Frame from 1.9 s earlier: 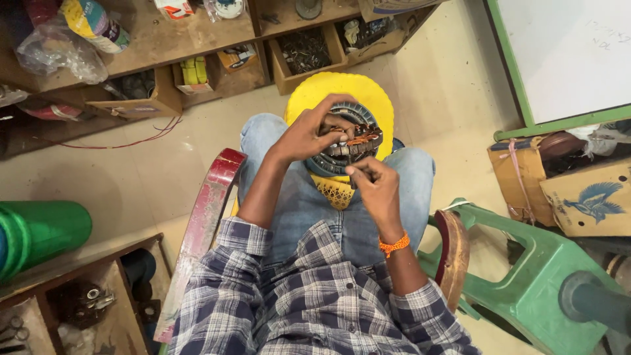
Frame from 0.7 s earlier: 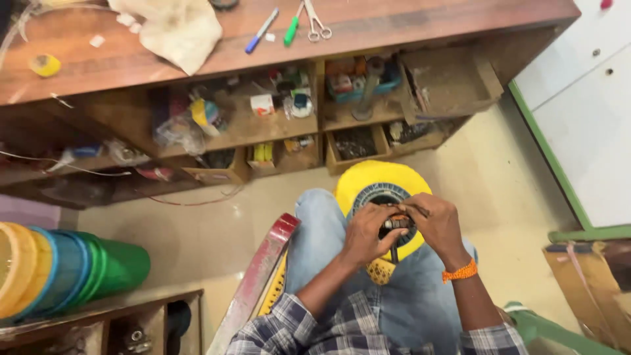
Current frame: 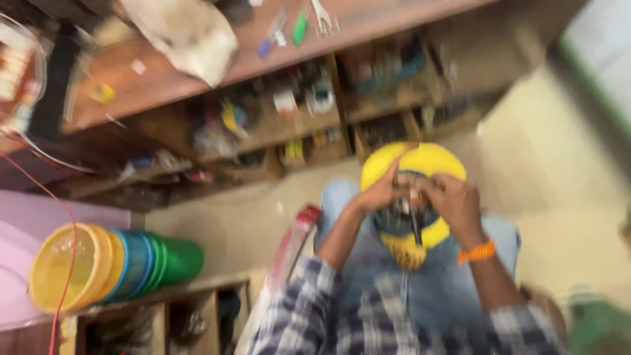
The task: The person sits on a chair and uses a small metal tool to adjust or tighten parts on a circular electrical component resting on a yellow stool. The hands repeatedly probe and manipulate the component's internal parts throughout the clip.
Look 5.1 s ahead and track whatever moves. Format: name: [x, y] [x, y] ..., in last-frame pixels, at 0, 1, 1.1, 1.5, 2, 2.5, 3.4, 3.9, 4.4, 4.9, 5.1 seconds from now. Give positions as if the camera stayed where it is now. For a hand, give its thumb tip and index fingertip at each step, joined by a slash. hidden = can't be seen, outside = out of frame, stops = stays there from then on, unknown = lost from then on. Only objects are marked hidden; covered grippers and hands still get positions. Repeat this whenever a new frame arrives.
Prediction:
small thin metal tool: hidden [432, 229] [433, 232] [454, 236] [441, 197] [434, 183] [427, 236] [454, 216] [438, 195] [441, 185] [438, 200]
left hand: [423, 193]/[421, 142] [403, 199]/[408, 172] [404, 199]/[409, 178] [427, 220]/[425, 194] [424, 218]/[422, 196] [423, 192]/[406, 147] [411, 210]/[416, 175] [421, 220]/[423, 196] [420, 221]/[420, 190] [428, 193]/[419, 143] [413, 201]/[414, 148]
right hand: [419, 178]/[429, 182] [417, 225]/[421, 225] [417, 227]/[422, 229] [435, 231]/[437, 232] [430, 196]/[431, 193] [420, 183]/[425, 180] [413, 227]/[418, 229] [438, 212]/[442, 209] [424, 192]/[428, 191] [427, 183]/[432, 181] [425, 200]/[433, 196]

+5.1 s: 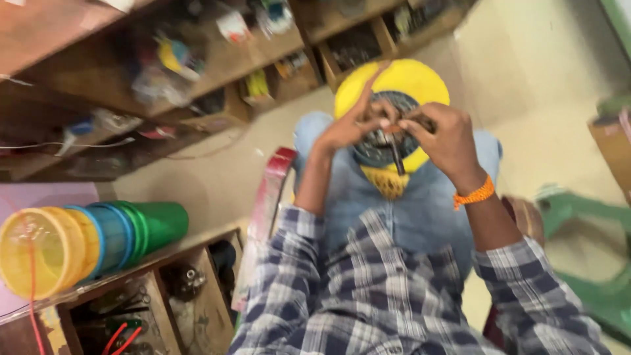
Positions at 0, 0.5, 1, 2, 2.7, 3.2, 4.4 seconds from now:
small thin metal tool: [418, 121] [404, 159] [455, 152] [414, 109] [413, 138] [419, 161] [417, 102]
left hand: [391, 127]/[388, 65] [383, 132]/[385, 81] [405, 147]/[397, 121] [400, 121]/[392, 63] [389, 126]/[383, 68] [390, 147]/[390, 107] [400, 115]/[373, 74]
right hand: [405, 123]/[413, 118] [390, 156]/[394, 155] [436, 149]/[439, 148] [399, 113]/[406, 109] [398, 141]/[404, 136] [404, 161]/[406, 163] [401, 106]/[406, 104]

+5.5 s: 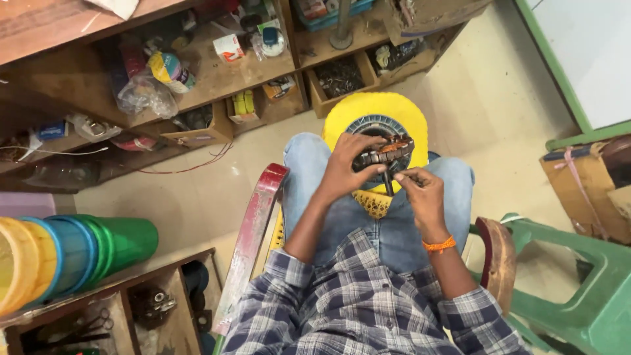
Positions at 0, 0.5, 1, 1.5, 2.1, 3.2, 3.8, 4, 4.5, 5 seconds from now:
small thin metal tool: [412, 178] [413, 156] [397, 134] [408, 147] [406, 167] [416, 162] [401, 133] [396, 127] [390, 124] [395, 161]
left hand: [383, 169]/[380, 142] [387, 165]/[381, 145] [380, 152]/[375, 141] [377, 151]/[376, 94] [373, 149]/[377, 99] [386, 169]/[383, 145] [387, 146]/[366, 122] [391, 131]/[365, 90] [385, 133]/[371, 86] [374, 149]/[367, 97]
right hand: [396, 176]/[398, 177] [398, 156]/[406, 152] [383, 133]/[390, 131] [393, 146]/[402, 145] [392, 163]/[399, 158] [405, 158]/[406, 153] [387, 137]/[388, 135] [386, 131]/[388, 128] [378, 130]/[383, 126] [382, 166]/[383, 157]

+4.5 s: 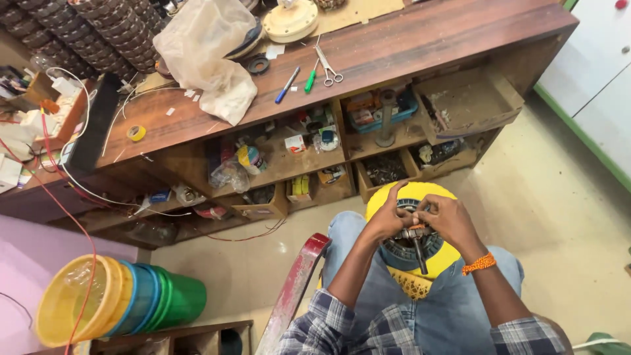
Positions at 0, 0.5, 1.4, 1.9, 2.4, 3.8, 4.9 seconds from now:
small thin metal tool: [429, 209] [431, 242] [463, 267] [442, 227] [434, 212] [457, 242] [432, 248]
left hand: [423, 217]/[409, 175] [411, 230]/[404, 183] [424, 249]/[423, 222] [426, 245]/[421, 223] [423, 223]/[407, 182] [426, 248]/[425, 225] [410, 232]/[410, 187]
right hand: [417, 214]/[422, 210] [418, 245]/[419, 237] [445, 263]/[447, 259] [429, 223]/[432, 219] [425, 215]/[427, 212] [442, 238]/[446, 235] [416, 245]/[421, 241]

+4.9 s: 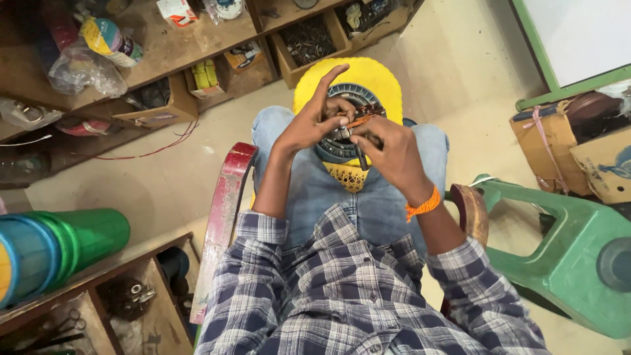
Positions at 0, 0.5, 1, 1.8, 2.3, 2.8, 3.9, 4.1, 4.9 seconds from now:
small thin metal tool: [371, 139] [387, 155] [385, 122] [375, 105] [383, 132] [368, 147] [379, 126] [387, 124] [365, 103]
left hand: [347, 123]/[344, 68] [353, 140]/[351, 100] [364, 137]/[359, 114] [352, 115]/[338, 58] [345, 120]/[338, 69] [348, 116]/[344, 69] [350, 140]/[343, 121] [350, 140]/[343, 123] [349, 119]/[321, 78]
right hand: [354, 139]/[360, 134] [370, 153]/[372, 154] [372, 119]/[372, 115] [360, 109]/[365, 105] [369, 129]/[373, 124] [355, 145]/[358, 140] [362, 128]/[365, 121] [368, 125]/[371, 120] [351, 103]/[354, 100]

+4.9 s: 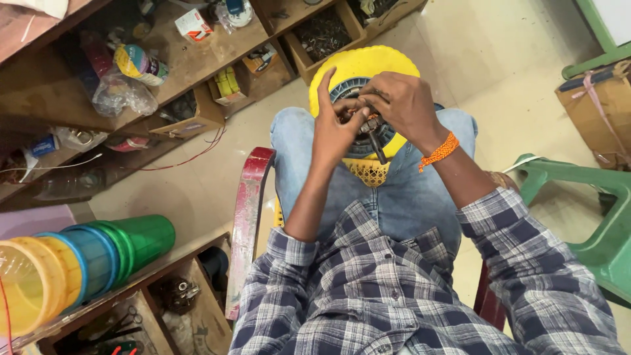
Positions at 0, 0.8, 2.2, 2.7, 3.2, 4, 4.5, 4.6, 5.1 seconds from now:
small thin metal tool: [379, 95] [377, 149] [388, 93] [380, 118] [391, 144] [400, 127] [392, 111] [390, 107] [385, 96]
left hand: [365, 113]/[333, 74] [355, 122]/[343, 76] [373, 118]/[350, 101] [359, 120]/[349, 64] [359, 121]/[364, 88] [374, 133]/[367, 111] [373, 132]/[362, 106] [377, 130]/[359, 107] [372, 107]/[342, 74]
right hand: [364, 97]/[368, 93] [361, 147]/[367, 147] [373, 95]/[376, 94] [363, 118]/[369, 113] [373, 144]/[377, 144] [387, 124]/[390, 120] [379, 111]/[380, 106] [375, 109]/[377, 104] [374, 101]/[373, 95]

